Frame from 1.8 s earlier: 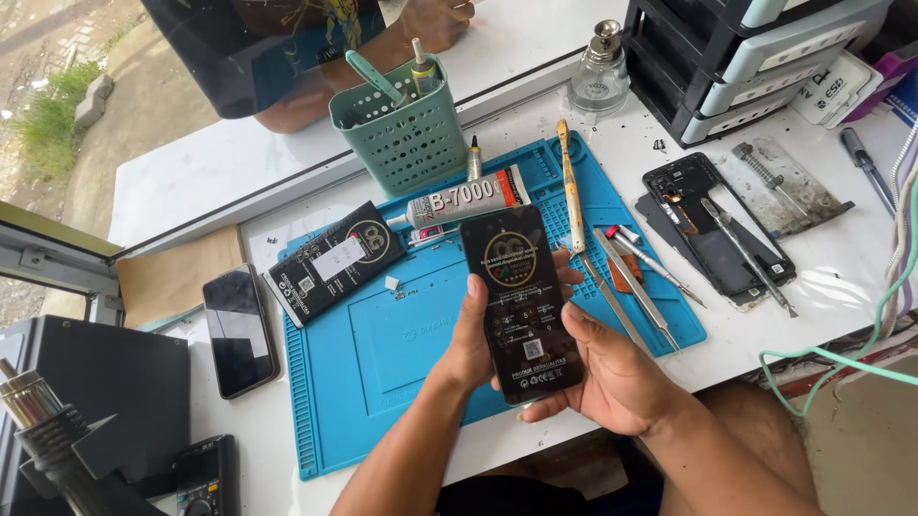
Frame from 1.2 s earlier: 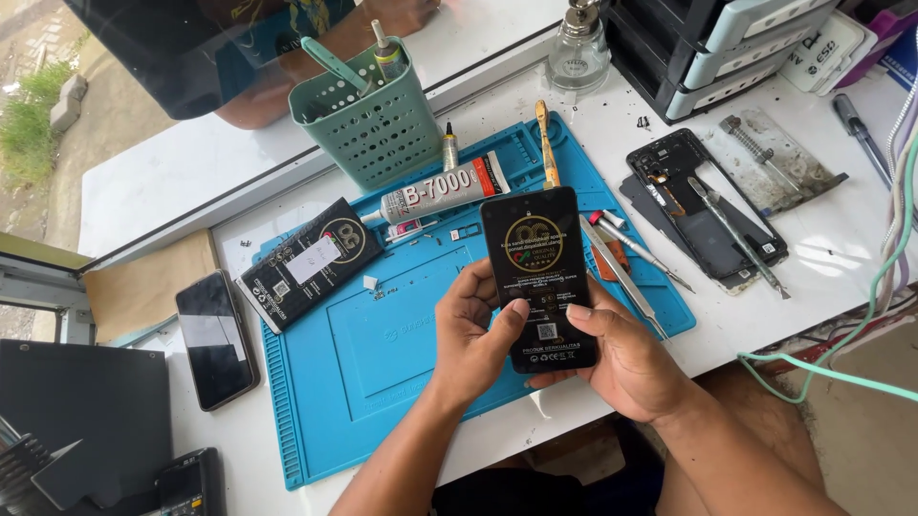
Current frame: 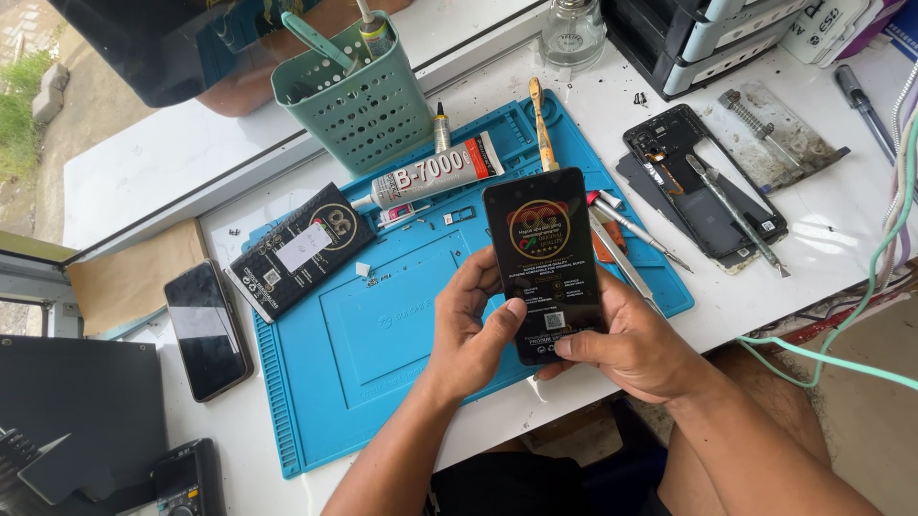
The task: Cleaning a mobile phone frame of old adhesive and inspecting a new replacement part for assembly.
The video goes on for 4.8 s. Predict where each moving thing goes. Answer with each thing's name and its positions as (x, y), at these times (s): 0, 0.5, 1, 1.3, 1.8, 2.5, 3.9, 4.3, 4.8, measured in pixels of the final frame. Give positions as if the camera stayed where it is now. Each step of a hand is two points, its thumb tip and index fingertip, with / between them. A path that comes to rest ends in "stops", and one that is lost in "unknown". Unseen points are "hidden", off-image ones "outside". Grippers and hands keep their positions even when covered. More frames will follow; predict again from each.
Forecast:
black phone with gold OG printed screen film: (545, 265) (546, 264) (534, 276) (539, 270) (545, 267) (547, 273) (550, 274) (539, 283) (536, 290)
left hand: (520, 301)/(521, 239) (557, 328)/(517, 238) (547, 308)/(512, 267) (554, 328)/(520, 247) (552, 343)/(515, 226) (546, 342)/(494, 216) (563, 349)/(489, 221) (529, 299)/(495, 231) (514, 287)/(499, 251)
right hand: (554, 348)/(539, 289) (577, 339)/(547, 286) (581, 354)/(534, 301) (583, 347)/(538, 295) (589, 304)/(535, 279) (606, 267)/(537, 281) (605, 273)/(537, 275) (589, 282)/(534, 266) (587, 288)/(530, 275)

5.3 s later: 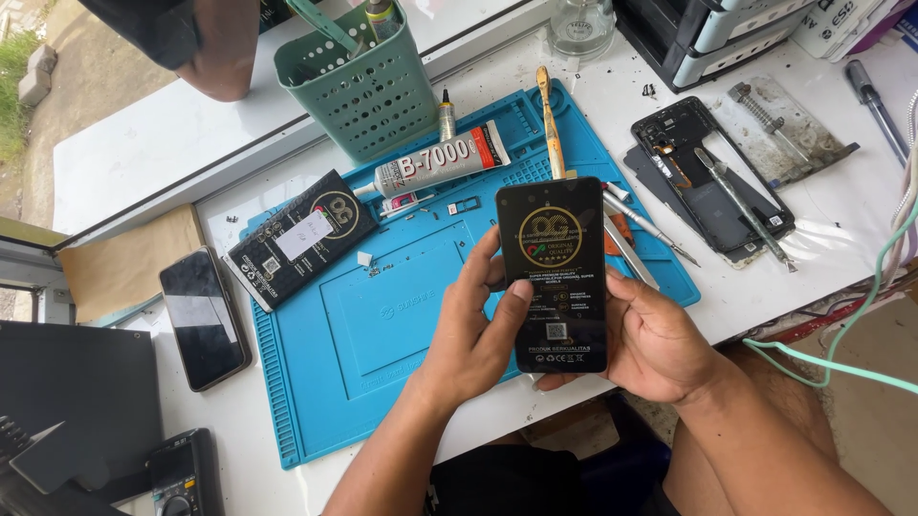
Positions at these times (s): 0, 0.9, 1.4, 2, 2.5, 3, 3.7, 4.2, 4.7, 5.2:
left hand: (524, 284)/(511, 219) (525, 297)/(515, 234) (524, 315)/(507, 227) (526, 322)/(511, 220) (537, 313)/(507, 224) (556, 299)/(511, 231) (549, 309)/(506, 234) (531, 306)/(505, 233) (533, 312)/(498, 240) (532, 310)/(499, 239)
right hand: (609, 272)/(544, 266) (607, 273)/(544, 269) (612, 271)/(546, 270) (611, 270)/(545, 273) (611, 271)/(545, 271) (603, 274)/(547, 259) (605, 270)/(542, 288) (604, 266)/(527, 297) (594, 287)/(535, 285) (590, 291)/(537, 290)

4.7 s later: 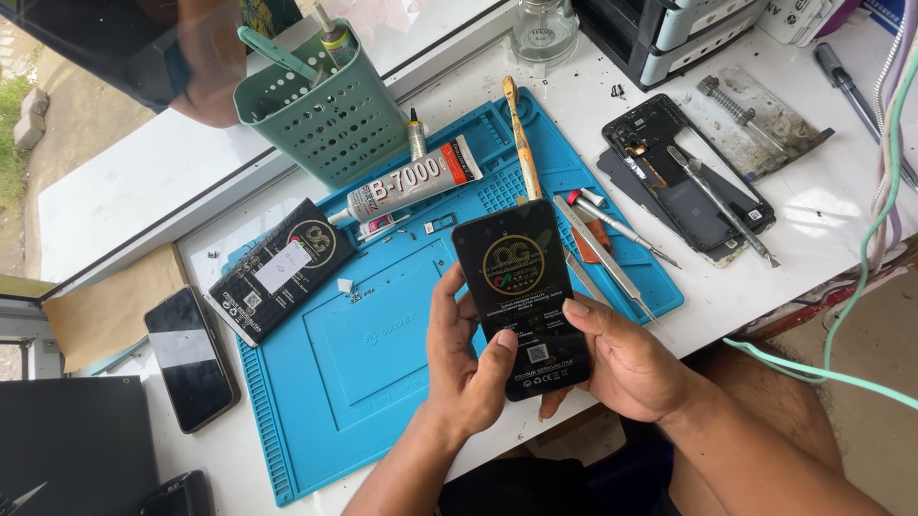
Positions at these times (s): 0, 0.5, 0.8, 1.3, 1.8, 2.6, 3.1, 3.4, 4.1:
right hand: (568, 301)/(512, 302) (565, 305)/(514, 306) (565, 308)/(514, 302) (564, 310)/(508, 307) (566, 315)/(513, 311) (554, 314)/(519, 320) (555, 333)/(522, 321) (559, 335)/(523, 320) (563, 341)/(520, 321)

